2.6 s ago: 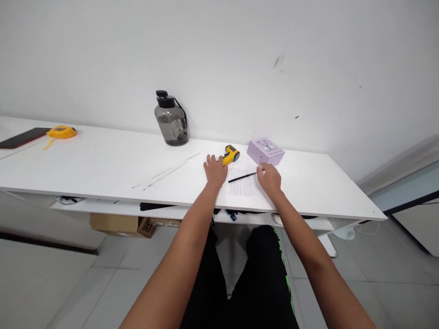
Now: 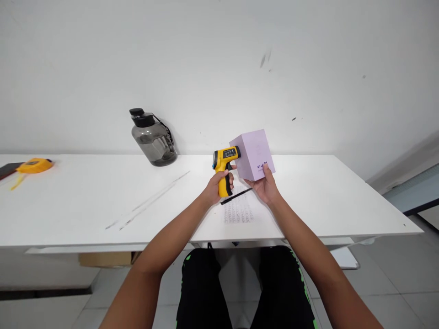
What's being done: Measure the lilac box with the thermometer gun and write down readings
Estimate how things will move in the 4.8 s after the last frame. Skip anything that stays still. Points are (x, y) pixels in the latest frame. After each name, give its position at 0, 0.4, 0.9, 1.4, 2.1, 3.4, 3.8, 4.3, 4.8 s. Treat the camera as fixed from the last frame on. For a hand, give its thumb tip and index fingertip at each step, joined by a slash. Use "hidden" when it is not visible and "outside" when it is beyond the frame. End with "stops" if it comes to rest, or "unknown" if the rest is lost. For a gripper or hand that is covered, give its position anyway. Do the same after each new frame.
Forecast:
yellow thermometer gun: (224, 163) (225, 164) (225, 164) (225, 165) (225, 166) (223, 172) (226, 168) (226, 172) (229, 176)
lilac box: (252, 155) (252, 155) (252, 155) (252, 155) (252, 157) (270, 156) (251, 166) (252, 168) (255, 172)
left hand: (229, 170)/(235, 168) (231, 171)/(237, 170) (232, 172)/(237, 171) (233, 172)/(236, 171) (234, 173)/(235, 173) (227, 178)/(215, 176) (221, 171)/(215, 173) (220, 171)/(216, 177) (226, 172)/(219, 168)
right hand: (265, 162)/(257, 160) (265, 161)/(256, 160) (264, 161)/(256, 160) (264, 161)/(255, 161) (263, 162)/(254, 163) (267, 161)/(280, 162) (246, 176)/(259, 162) (245, 176)/(259, 161) (244, 181)/(257, 161)

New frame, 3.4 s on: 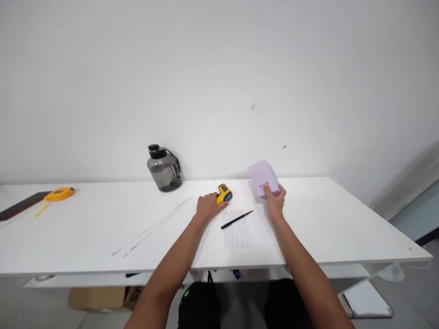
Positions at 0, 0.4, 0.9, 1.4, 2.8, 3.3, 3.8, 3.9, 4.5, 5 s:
lilac box: (264, 179) (248, 188) (249, 189) stops
black pen: (237, 219) (237, 219) (237, 219) (237, 219) (238, 233) (268, 220) (278, 237) (275, 222) (266, 221) (267, 220)
left hand: (228, 200)/(217, 198) (222, 193)/(217, 196) (222, 194)/(218, 200) (227, 195)/(221, 191) (229, 204)/(224, 194) stops
right hand: (263, 183)/(277, 183) (245, 197)/(257, 184) (245, 198)/(257, 183) (243, 202)/(255, 183) (240, 225)/(236, 212) (255, 209)/(249, 210) (253, 227)/(255, 235) (254, 223)/(260, 237) (250, 229)/(264, 237) (251, 228)/(265, 235)

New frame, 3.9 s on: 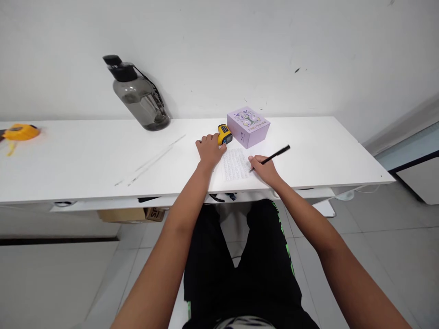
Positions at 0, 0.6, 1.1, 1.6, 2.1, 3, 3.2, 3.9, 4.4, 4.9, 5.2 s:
black pen: (270, 157) (261, 157) (262, 156) (264, 156) (264, 156) (263, 155) (262, 155) (263, 154) (261, 155) (266, 155) (268, 156)
right hand: (249, 159)/(254, 170) (245, 164)/(257, 170) (245, 163)/(259, 169) (247, 164)/(259, 170) (247, 165)/(258, 170) (247, 162)/(259, 167) (247, 162)/(259, 168) (248, 161)/(260, 168) (246, 162)/(258, 168) (248, 155)/(251, 168) (252, 152)/(246, 163)

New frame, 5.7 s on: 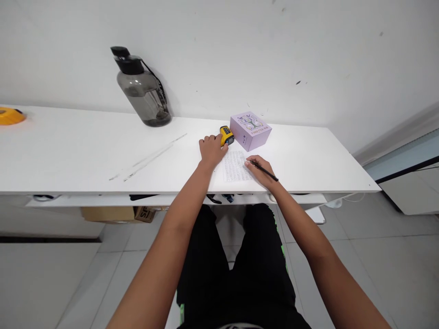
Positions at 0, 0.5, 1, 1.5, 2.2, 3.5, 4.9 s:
yellow thermometer gun: (226, 136) (226, 136) (226, 136) (226, 136) (226, 136) (216, 120) (220, 125)
lilac box: (250, 131) (250, 131) (249, 132) (248, 129) (247, 129) (257, 119) (250, 117)
black pen: (263, 170) (239, 161) stops
left hand: (226, 144)/(222, 136) (224, 146)/(221, 137) (224, 147)/(220, 138) (225, 148)/(220, 138) (226, 147)/(216, 140) (204, 118)/(217, 127) (227, 128)/(228, 130)
right hand: (247, 163)/(247, 162) (253, 165)/(251, 152) (244, 147)/(254, 136) (242, 137)/(256, 125) (242, 138)/(256, 125) (269, 122)/(272, 124) (269, 124)/(257, 122)

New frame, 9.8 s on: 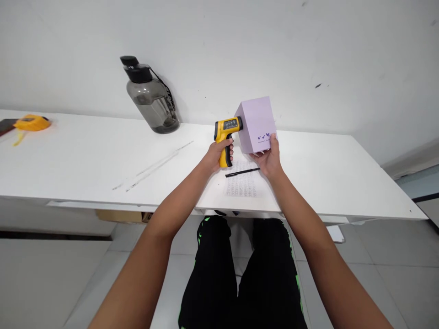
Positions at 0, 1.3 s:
lilac box: (256, 124) (262, 133)
left hand: (235, 139)/(230, 143) (231, 141)/(221, 141)
right hand: (275, 132)/(264, 133) (266, 138)/(283, 131)

